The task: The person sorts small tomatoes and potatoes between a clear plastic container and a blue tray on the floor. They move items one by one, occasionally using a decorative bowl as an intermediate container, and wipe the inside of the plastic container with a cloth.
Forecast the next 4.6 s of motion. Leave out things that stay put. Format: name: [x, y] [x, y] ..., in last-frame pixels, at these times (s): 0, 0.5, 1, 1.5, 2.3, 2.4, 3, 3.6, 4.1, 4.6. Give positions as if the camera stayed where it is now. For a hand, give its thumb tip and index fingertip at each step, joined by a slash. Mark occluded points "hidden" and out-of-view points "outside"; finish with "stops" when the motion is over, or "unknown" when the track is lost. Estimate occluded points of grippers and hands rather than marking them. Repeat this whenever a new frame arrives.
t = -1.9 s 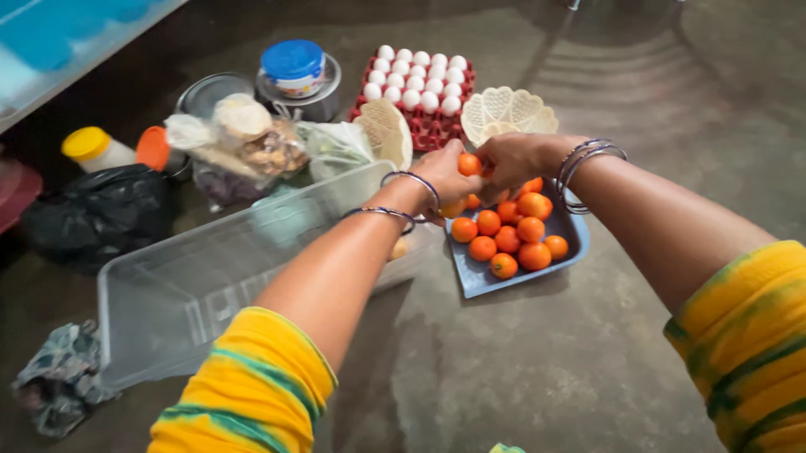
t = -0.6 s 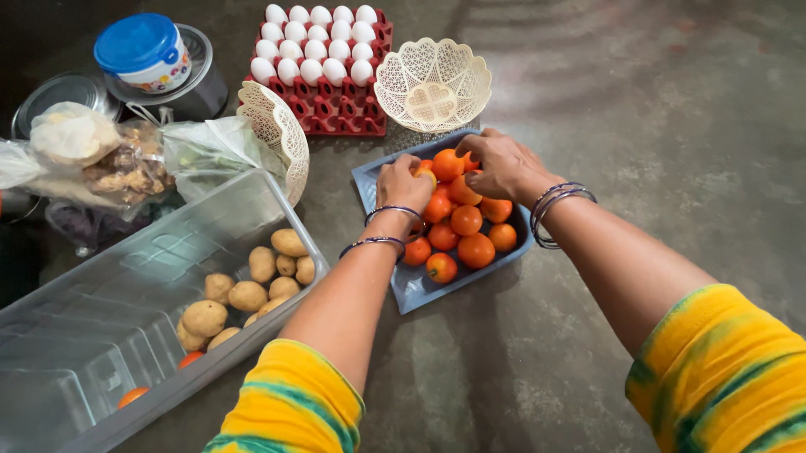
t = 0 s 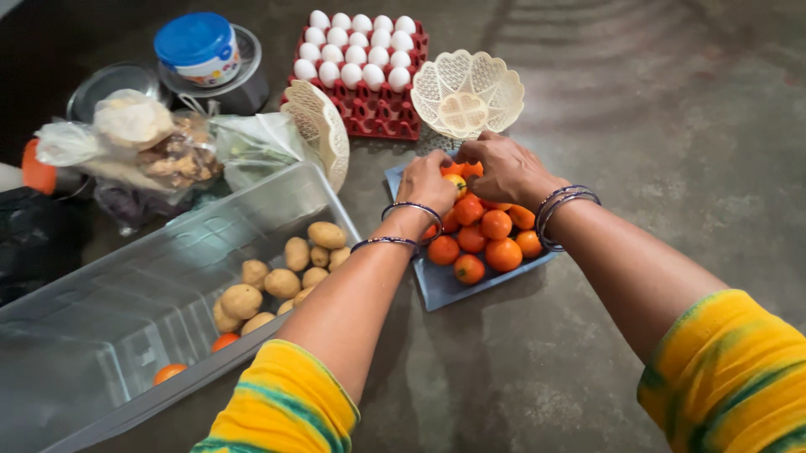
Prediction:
small orange-red tomato: [170, 374] [170, 374] [170, 374] [170, 374] [166, 391] [162, 390] [169, 344] [272, 229] [434, 208] [444, 226]
small red tomato: [225, 341] [225, 341] [225, 341] [225, 341] [253, 349] [254, 347] [211, 333] [336, 269] [459, 206] [522, 221]
left hand: [445, 179]/[447, 162] [356, 180]/[367, 163] [229, 294]/[234, 267] [191, 374]/[215, 347] [193, 388]/[189, 380] [190, 387]/[185, 381] [198, 337]/[203, 329] [293, 253]/[286, 226] [440, 231]/[435, 191] [475, 272]/[471, 224]
right hand: [473, 183]/[460, 159] [378, 183]/[365, 166] [213, 268]/[198, 259] [225, 359]/[216, 349] [251, 355]/[247, 345] [251, 360]/[252, 344] [224, 356]/[228, 335] [301, 278]/[311, 253] [460, 236]/[457, 208] [531, 247]/[530, 223]

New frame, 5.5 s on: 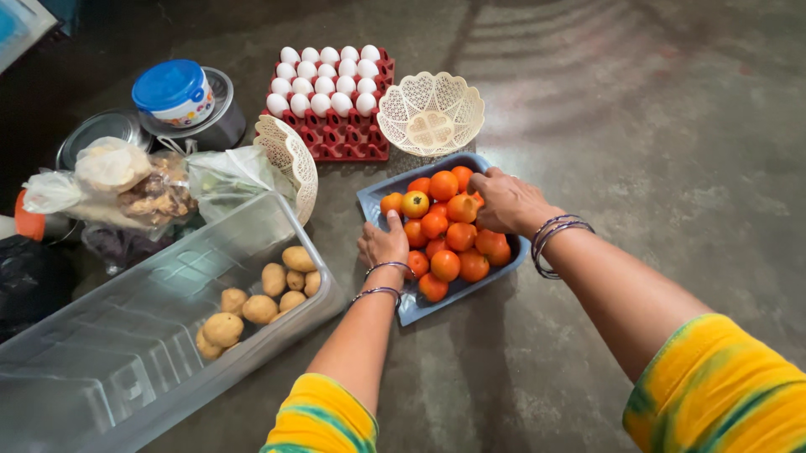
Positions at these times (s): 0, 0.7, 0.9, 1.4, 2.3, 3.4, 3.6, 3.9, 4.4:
blue plastic tray: [441, 235] [471, 231] [505, 231] [551, 226] stops
cream lattice bowl: [287, 167] [287, 167] [287, 167] [287, 167] [278, 137] [393, 242] stops
left hand: [394, 208]/[366, 221] [423, 193]/[397, 217] [448, 190]/[426, 212] [467, 206]/[462, 208] [279, 156]/[273, 159] [423, 246]/[430, 243] [374, 215]/[380, 215] [266, 246]/[280, 230] [221, 324]/[229, 298]
right hand: [483, 212]/[472, 191] [463, 192]/[456, 177] [469, 190]/[468, 176] [468, 175]/[469, 166] [403, 171]/[406, 161] [412, 182]/[416, 178] [378, 172]/[379, 167] [290, 205]/[287, 197] [261, 283]/[260, 272]

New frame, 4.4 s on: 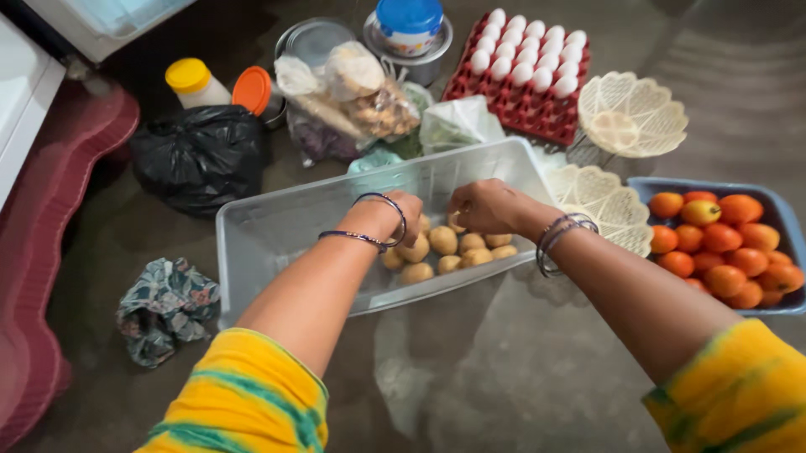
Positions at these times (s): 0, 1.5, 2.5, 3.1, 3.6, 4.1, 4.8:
handful of potatoes: [424, 242] [406, 251] [597, 164] [612, 214] [578, 252] [573, 243] [573, 243]
left hand: [405, 246]/[406, 226] [408, 269]/[414, 238] [610, 166]/[598, 144] [622, 209]/[598, 182] [609, 213]/[590, 203] [594, 165]/[592, 157] [478, 182]/[481, 174]
right hand: [463, 220]/[456, 211] [423, 254]/[409, 228] [624, 160]/[593, 150] [614, 214]/[601, 209] [604, 214]/[594, 207] [585, 186]/[576, 174] [502, 185]/[489, 171]

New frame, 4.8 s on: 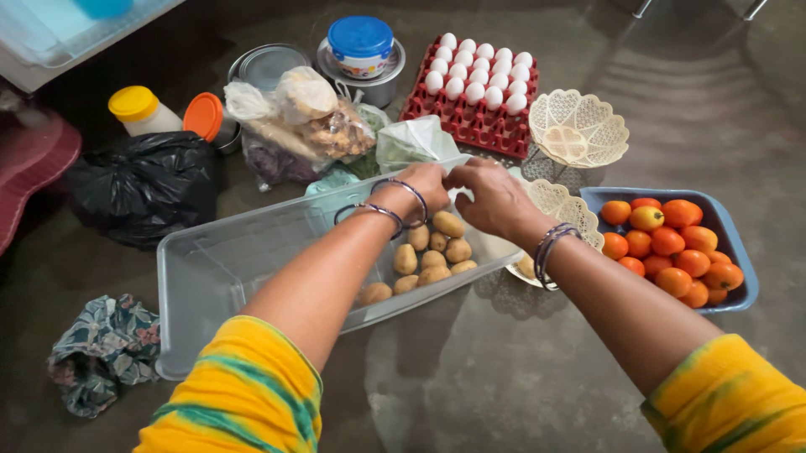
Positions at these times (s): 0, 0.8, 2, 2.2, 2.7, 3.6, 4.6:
handful of potatoes: [433, 232] [425, 241] [434, 226] [448, 208] [514, 177] [544, 228] [544, 228]
left hand: [441, 197]/[444, 188] [417, 251]/[421, 220] [444, 225]/[442, 224] [467, 189]/[456, 207] [550, 128]/[542, 160] [584, 191]/[566, 199] [495, 179]/[495, 180]
right hand: [462, 200]/[448, 186] [445, 235]/[430, 222] [453, 219]/[445, 206] [466, 202]/[454, 192] [543, 170]/[526, 151] [595, 210]/[586, 205] [507, 196]/[499, 189]

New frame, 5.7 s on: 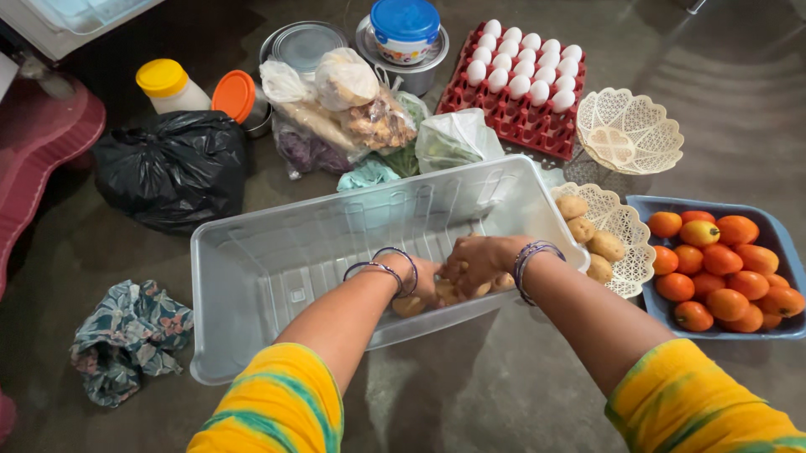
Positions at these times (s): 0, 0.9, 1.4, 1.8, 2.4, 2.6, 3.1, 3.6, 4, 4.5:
handful of potatoes: [431, 292] [437, 286] [458, 245] [518, 225] [630, 223] [639, 228] [626, 240] [595, 240] stops
left hand: [441, 313]/[445, 275] [455, 285]/[435, 298] [460, 222]/[466, 253] [541, 195]/[527, 230] [671, 204]/[645, 194] [669, 217]/[650, 197] [608, 224]/[601, 197] [594, 216]/[575, 197] [592, 184]/[596, 177] [496, 199]/[502, 203]
right hand: [466, 299]/[451, 287] [457, 277]/[455, 273] [484, 210]/[479, 224] [551, 196]/[536, 208] [669, 184]/[646, 182] [673, 193]/[654, 190] [648, 220]/[635, 215] [636, 214]/[633, 200] [614, 195]/[607, 186] [537, 185]/[528, 182]

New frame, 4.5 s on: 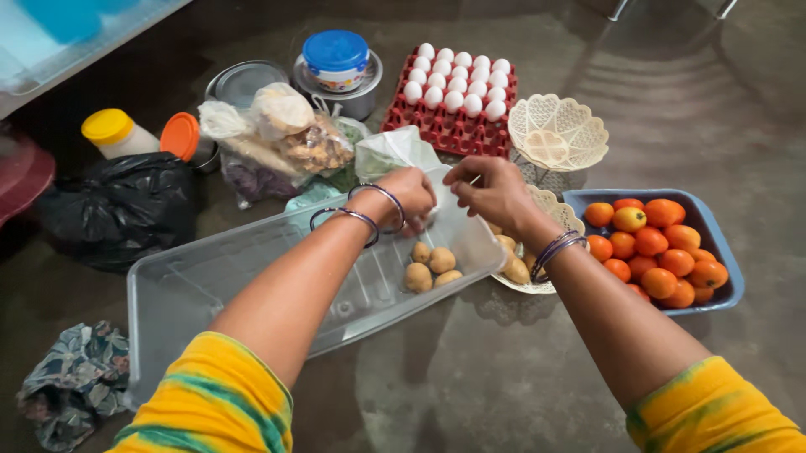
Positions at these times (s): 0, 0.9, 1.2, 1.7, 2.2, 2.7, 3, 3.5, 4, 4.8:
handful of potatoes: [427, 264] [422, 276] [420, 281] [409, 284] [401, 262] [411, 248] [440, 219] [542, 201] [553, 239] [521, 224]
left hand: [427, 206]/[434, 209] [430, 283]/[416, 280] [430, 292]/[413, 289] [420, 299]/[409, 297] [402, 266]/[410, 268] [427, 244]/[430, 241] [456, 211]/[457, 218] [556, 179]/[549, 184] [566, 215]/[550, 200] [502, 197]/[501, 201]
right hand: [457, 188]/[450, 186] [430, 277]/[420, 254] [445, 281]/[414, 252] [426, 269]/[413, 254] [416, 259]/[412, 241] [427, 241]/[432, 229] [470, 213]/[466, 207] [552, 192]/[540, 170] [564, 227]/[562, 218] [513, 193]/[509, 178]

